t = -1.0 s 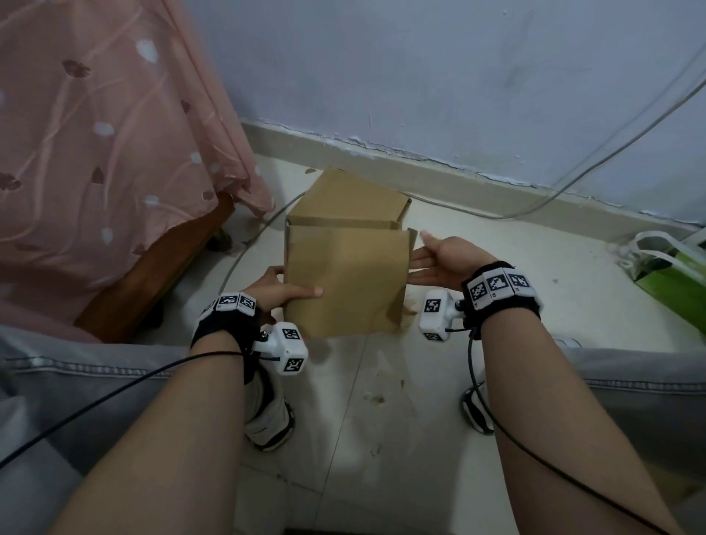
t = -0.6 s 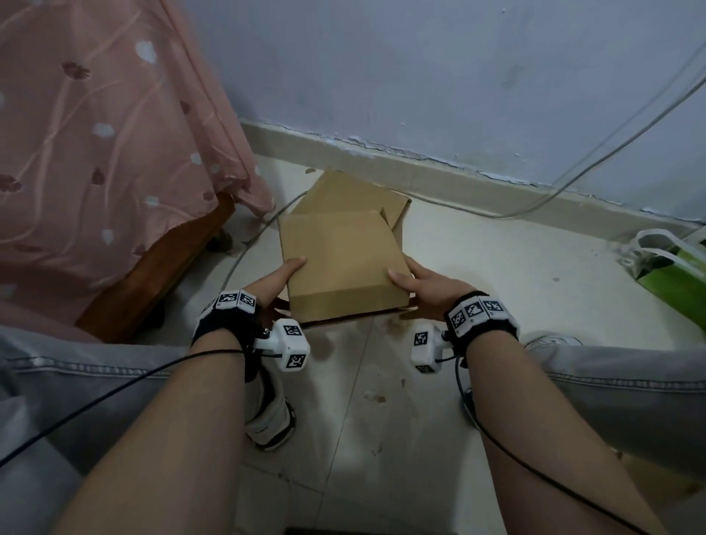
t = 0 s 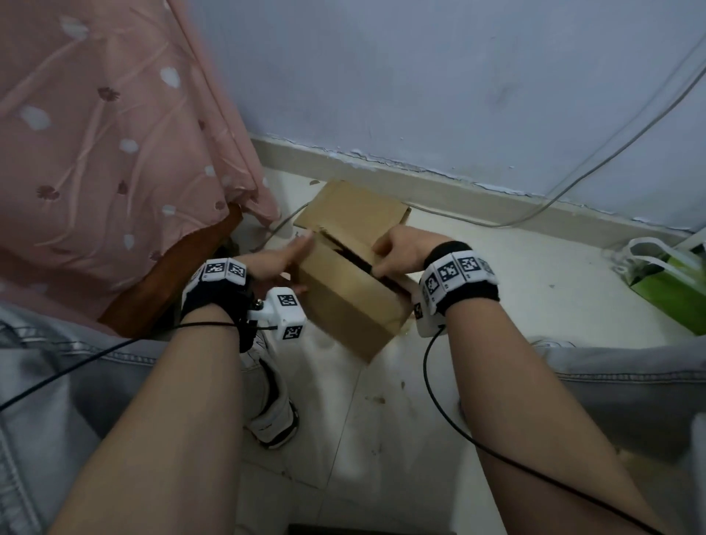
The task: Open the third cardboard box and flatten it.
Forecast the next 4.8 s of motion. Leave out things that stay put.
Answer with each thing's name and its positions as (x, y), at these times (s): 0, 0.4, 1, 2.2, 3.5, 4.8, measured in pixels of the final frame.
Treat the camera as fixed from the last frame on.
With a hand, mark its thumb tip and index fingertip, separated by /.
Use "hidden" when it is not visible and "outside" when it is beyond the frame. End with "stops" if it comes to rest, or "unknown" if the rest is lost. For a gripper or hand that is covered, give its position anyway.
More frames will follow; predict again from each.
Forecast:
brown cardboard box: (353, 296) (343, 292) (363, 305) (372, 304) (374, 246) (358, 238)
left hand: (322, 234)/(304, 276) (342, 283)/(291, 254) (332, 293)/(321, 279) (339, 322)/(330, 262) (322, 262)/(328, 253) (314, 261)/(300, 255)
right hand: (372, 275)/(375, 258) (359, 262)/(363, 268) (375, 266)/(368, 268) (441, 285)/(443, 282) (397, 276)/(413, 291) (382, 252)/(401, 234)

